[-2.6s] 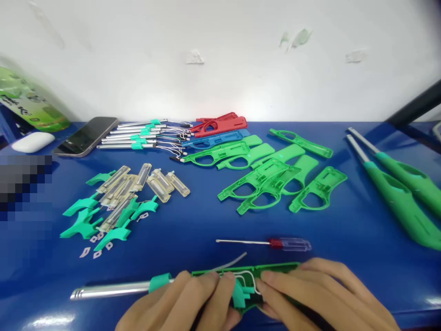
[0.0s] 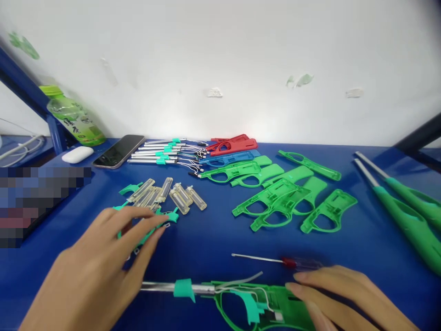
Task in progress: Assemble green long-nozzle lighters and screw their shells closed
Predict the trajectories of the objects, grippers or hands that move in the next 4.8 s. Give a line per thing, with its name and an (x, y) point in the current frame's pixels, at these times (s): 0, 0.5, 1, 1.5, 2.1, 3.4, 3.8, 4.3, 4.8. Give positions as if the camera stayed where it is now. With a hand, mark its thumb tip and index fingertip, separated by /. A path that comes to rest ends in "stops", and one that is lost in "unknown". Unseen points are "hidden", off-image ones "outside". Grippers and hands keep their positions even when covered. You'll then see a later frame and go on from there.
clear plastic fuel tank: (197, 199) (197, 199) (197, 199) (197, 199) (197, 199) (233, 239) (268, 229) (268, 247) (269, 254)
small pale pink valve lever: hidden hidden (169, 227) hidden hidden (189, 210) (205, 221) (226, 239) (228, 247)
left hand: (155, 234)/(167, 219) (156, 226)/(165, 222) (159, 226)/(165, 226) (158, 227)/(168, 226) (153, 223)/(164, 229) (194, 213)/(192, 214) (217, 225)/(227, 226) (228, 246)/(255, 257) (226, 252)/(251, 256)

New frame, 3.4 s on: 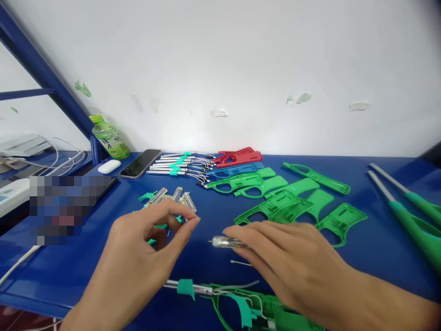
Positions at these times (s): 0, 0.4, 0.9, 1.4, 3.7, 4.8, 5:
clear plastic fuel tank: (229, 243) (261, 236) (258, 252) (257, 257) (273, 238) (282, 253) (280, 251)
small pale pink valve lever: (198, 218) (223, 229) (240, 249) (241, 255) (259, 232) (261, 246) (259, 248)
left hand: (197, 218)/(196, 219) (215, 229)/(223, 231) (223, 248)/(242, 257) (222, 254)/(240, 257) (236, 267)/(244, 272) (222, 284)/(228, 298) (211, 284)/(223, 302)
right hand: (241, 251)/(228, 237) (267, 243)/(254, 231) (274, 258)/(252, 243) (276, 266)/(253, 249) (274, 251)/(264, 242) (274, 256)/(269, 261) (276, 254)/(264, 256)

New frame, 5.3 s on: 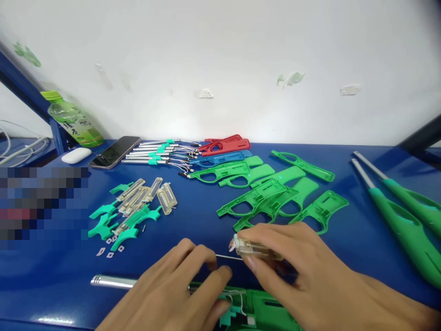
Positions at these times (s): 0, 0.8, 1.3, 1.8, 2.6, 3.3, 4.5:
clear plastic fuel tank: (254, 248) (251, 249) (263, 259) (264, 271) (258, 275) (258, 267) (255, 270)
small pale pink valve lever: (232, 246) (231, 251) (245, 264) (249, 274) (245, 276) (243, 267) (242, 268)
open green lighter shell with nozzle and gas tube: (224, 303) (230, 305) (232, 303) (239, 302) (236, 303) stops
left hand: (218, 287)/(230, 275) (224, 287)/(229, 297) (223, 268)/(242, 267) (232, 273)/(243, 267) (223, 273)/(239, 271) (226, 264)/(240, 269) (225, 272)/(234, 280)
right hand: (253, 252)/(238, 251) (250, 249)/(226, 238) (267, 260)/(252, 250) (272, 272)/(253, 256) (285, 279)/(246, 260) (281, 269)/(253, 259) (279, 275)/(256, 266)

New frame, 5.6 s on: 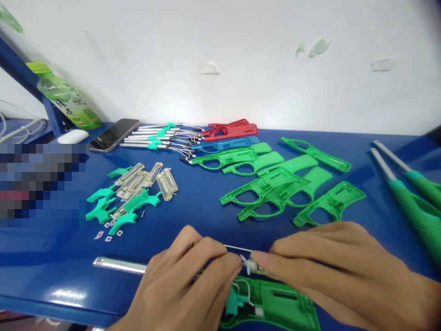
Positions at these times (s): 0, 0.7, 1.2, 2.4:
left hand: (228, 265)/(236, 278) (231, 258)/(243, 268) (232, 263)/(243, 268) (220, 263)/(237, 267)
right hand: (298, 275)/(264, 266) (295, 271)/(265, 261) (291, 268)/(262, 259) (282, 265)/(261, 252)

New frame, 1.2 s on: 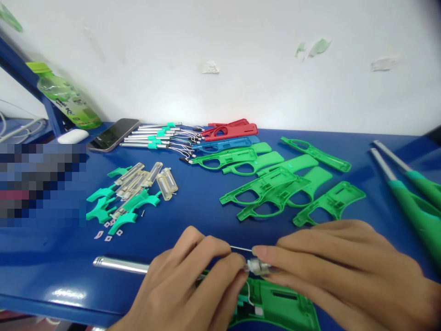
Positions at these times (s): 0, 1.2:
left hand: (232, 263)/(243, 267) (220, 263)/(237, 267)
right hand: (291, 268)/(262, 258) (283, 264)/(262, 252)

